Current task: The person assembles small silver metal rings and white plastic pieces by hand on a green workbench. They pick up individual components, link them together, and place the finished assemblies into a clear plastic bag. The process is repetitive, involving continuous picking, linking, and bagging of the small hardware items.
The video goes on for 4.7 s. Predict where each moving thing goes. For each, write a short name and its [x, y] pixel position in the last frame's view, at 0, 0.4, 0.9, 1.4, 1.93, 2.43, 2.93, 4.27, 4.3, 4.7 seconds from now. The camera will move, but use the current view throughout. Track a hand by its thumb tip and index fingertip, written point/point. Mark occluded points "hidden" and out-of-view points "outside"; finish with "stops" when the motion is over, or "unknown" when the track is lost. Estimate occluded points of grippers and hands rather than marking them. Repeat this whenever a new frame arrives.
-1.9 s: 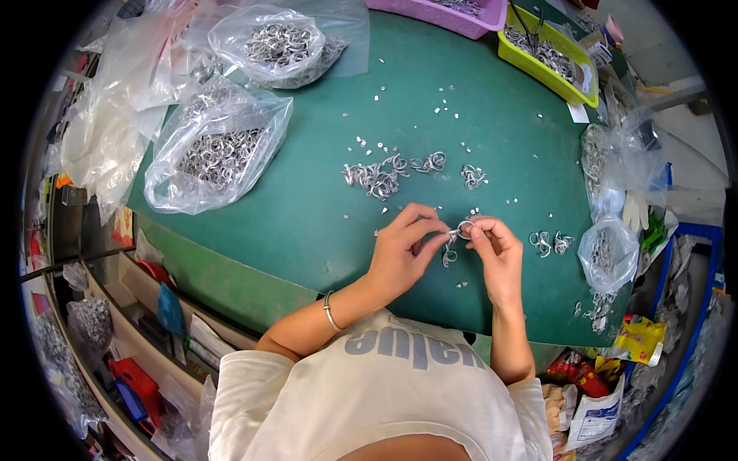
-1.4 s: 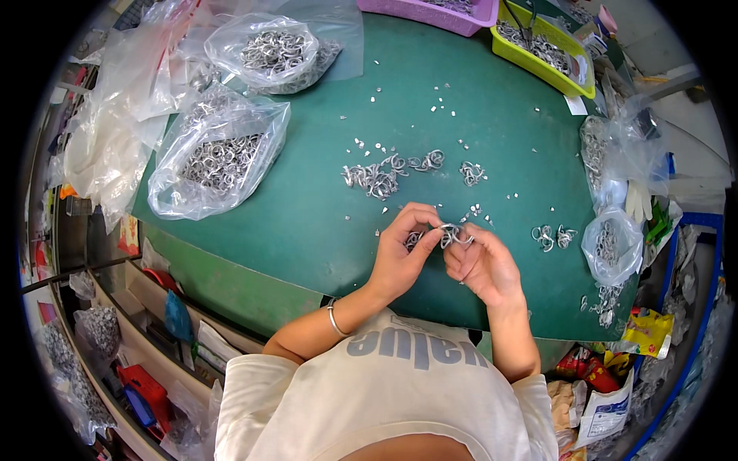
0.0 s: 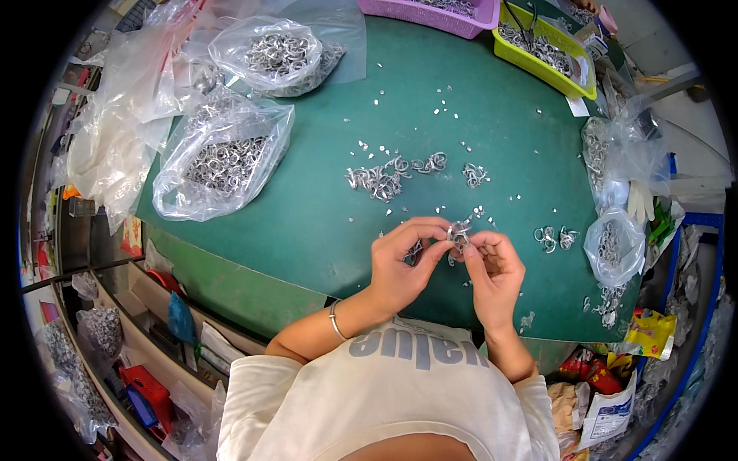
small cluster of linked silver rings: [459, 235] [462, 246] [457, 235] [456, 239] [453, 229] [447, 224] [442, 241] [449, 233] stops
left hand: [444, 244]/[441, 238] [450, 249]/[450, 244] [446, 247]/[445, 241] [445, 246]/[442, 241] [438, 222]/[448, 230] [428, 216]/[444, 225] [437, 235]/[441, 253] [437, 229]/[431, 223] stops
right hand: [465, 249]/[467, 239] [474, 253]/[468, 242] [465, 255]/[456, 238] [466, 253]/[458, 240] [468, 234]/[461, 223] [460, 234]/[459, 217] [454, 238]/[453, 226] [455, 245]/[458, 224] stops

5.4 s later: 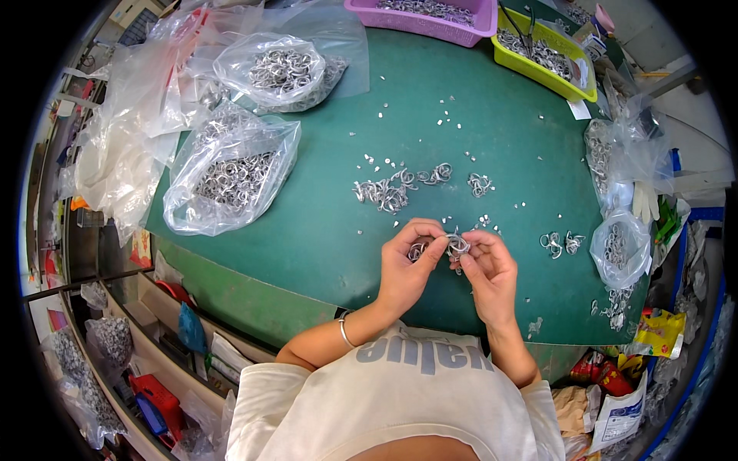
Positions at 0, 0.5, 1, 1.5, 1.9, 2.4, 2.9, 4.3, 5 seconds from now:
small cluster of linked silver rings: [458, 245] [458, 253] [453, 251] [456, 251] [458, 258] [463, 271] [458, 263] stops
handful of silver rings: [419, 249] [422, 252] [420, 248] [429, 251] [428, 251] [416, 263] [404, 273] [406, 254] [403, 272]
small clump of silver rings: [436, 174] [436, 174] [436, 174] [436, 174] [436, 174] [436, 174] [436, 174] [422, 231] hidden
left hand: [443, 240]/[442, 240] [447, 240]/[449, 242] [447, 239]/[450, 221] [451, 240]/[456, 236] [452, 245]/[457, 244] [435, 230]/[443, 231] [414, 246]/[421, 263] [409, 224]/[425, 223] [416, 243]/[423, 259]
right hand: [465, 252]/[464, 236] [466, 257]/[464, 248] [465, 253]/[464, 243] [468, 250]/[465, 241] [466, 257]/[465, 254] [470, 264]/[470, 263] [428, 218]/[429, 206] [430, 223]/[432, 211] [462, 165]/[453, 158]

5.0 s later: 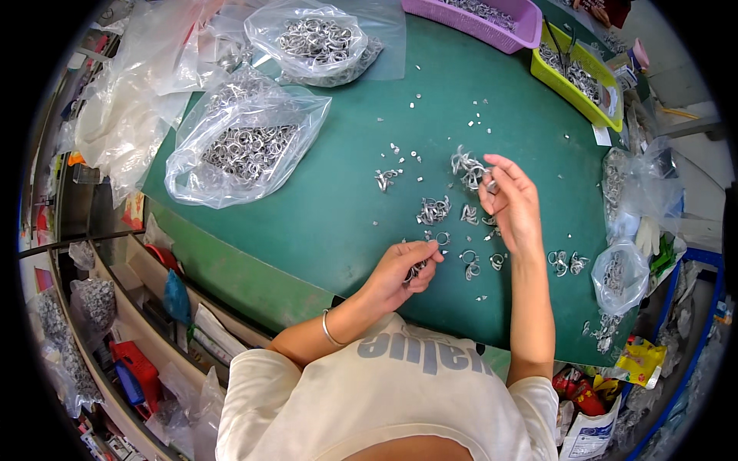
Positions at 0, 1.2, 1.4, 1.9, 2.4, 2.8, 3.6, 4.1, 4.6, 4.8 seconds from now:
handful of silver rings: [415, 270] [381, 219] [386, 220] [385, 224] [378, 220] [408, 237] [399, 241] [401, 247] [396, 247] [393, 246]
large tangle of silver rings: [434, 211] [415, 210] [422, 210] [428, 211] [427, 210] [435, 221] [437, 232] [439, 236] [438, 243] [431, 236]
left hand: [432, 242]/[438, 260] [401, 215]/[409, 200] [408, 215]/[415, 203] [403, 213]/[406, 209] [400, 214]/[404, 203] [429, 234]/[428, 221] [426, 244]/[425, 238] [426, 248]/[427, 243] [433, 251]/[427, 241] [428, 243]/[422, 237]
right hand: [491, 171]/[482, 163] [481, 212]/[488, 191] [424, 227]/[427, 204] [455, 212]/[456, 204] [460, 212]/[451, 208] [446, 224]/[442, 218] [449, 226]/[446, 232] [449, 231]/[445, 227] [439, 252]/[443, 236] [447, 249]/[451, 234]

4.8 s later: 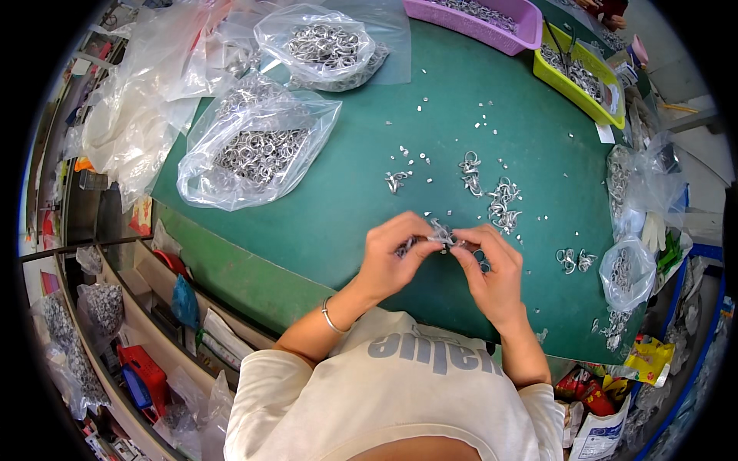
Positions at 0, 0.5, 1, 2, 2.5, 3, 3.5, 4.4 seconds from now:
left hand: [439, 242]/[433, 236] [425, 223]/[434, 231] [438, 237]/[440, 234] [431, 228]/[440, 219] stops
right hand: [457, 248]/[461, 233] [459, 237]/[458, 223] [457, 241]/[456, 237] [447, 248]/[454, 235] [451, 248]/[456, 243] [439, 258]/[452, 251] [453, 243]/[458, 235] [447, 250]/[453, 231]

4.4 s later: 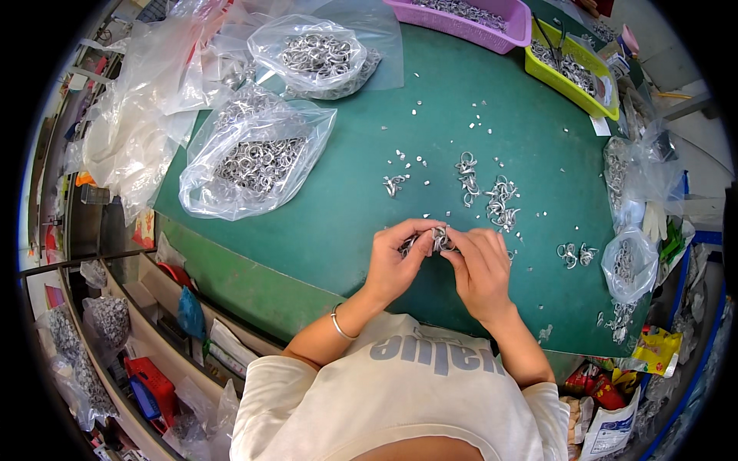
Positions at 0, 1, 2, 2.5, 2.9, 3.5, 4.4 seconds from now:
handful of silver rings: [407, 244] [407, 252] [426, 251] [426, 241] [430, 244] [431, 252] [419, 242]
large tangle of silver rings: [441, 239] [442, 240] [457, 243] [458, 243] [454, 233] [454, 242] [440, 237]
left hand: [432, 233]/[440, 225] [431, 240]/[441, 229] [447, 236]/[458, 226] [454, 238]/[458, 229] [454, 245]/[454, 223] [454, 254]/[454, 235] [435, 249]/[431, 229]
right hand: [447, 250]/[452, 231] [444, 256]/[451, 248] [465, 238]/[473, 238] [465, 228]/[472, 229] [462, 232]/[469, 231] [466, 237]/[471, 238] [453, 224]/[455, 220]

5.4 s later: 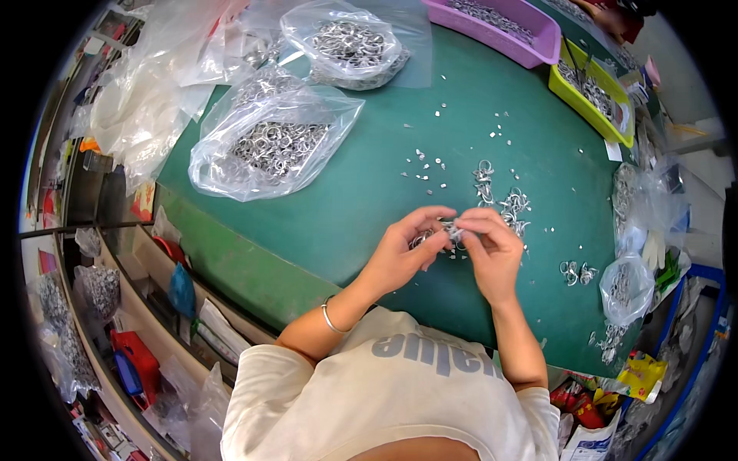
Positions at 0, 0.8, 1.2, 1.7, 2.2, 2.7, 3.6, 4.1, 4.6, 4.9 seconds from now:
handful of silver rings: [420, 240] [460, 300] [468, 310] [473, 307] [471, 303] [460, 308] [451, 310] [448, 313] [451, 317] [456, 318]
few interlocked silver rings: [570, 272] [561, 270] [554, 269] [537, 248] stops
small knot of silver rings: [588, 274] [574, 276] [576, 272] [547, 287] [542, 269] [552, 289] [552, 289] [552, 289] hidden hidden
left hand: [442, 234]/[452, 219] [476, 277]/[479, 292] [488, 295]/[498, 289] [492, 291]/[499, 292] [491, 286]/[498, 291] [478, 293]/[484, 296] [475, 288]/[483, 299] [469, 309]/[477, 308] [473, 315]/[480, 313] [478, 317]/[485, 315]
right hand: [460, 236]/[455, 225] [557, 276]/[568, 270] [572, 270]/[568, 262] [554, 280]/[562, 266] [539, 277]/[543, 275] [510, 283]/[521, 266] [487, 301]/[489, 294] [485, 261]/[488, 254] [524, 285]/[529, 278] [518, 296]/[525, 288]

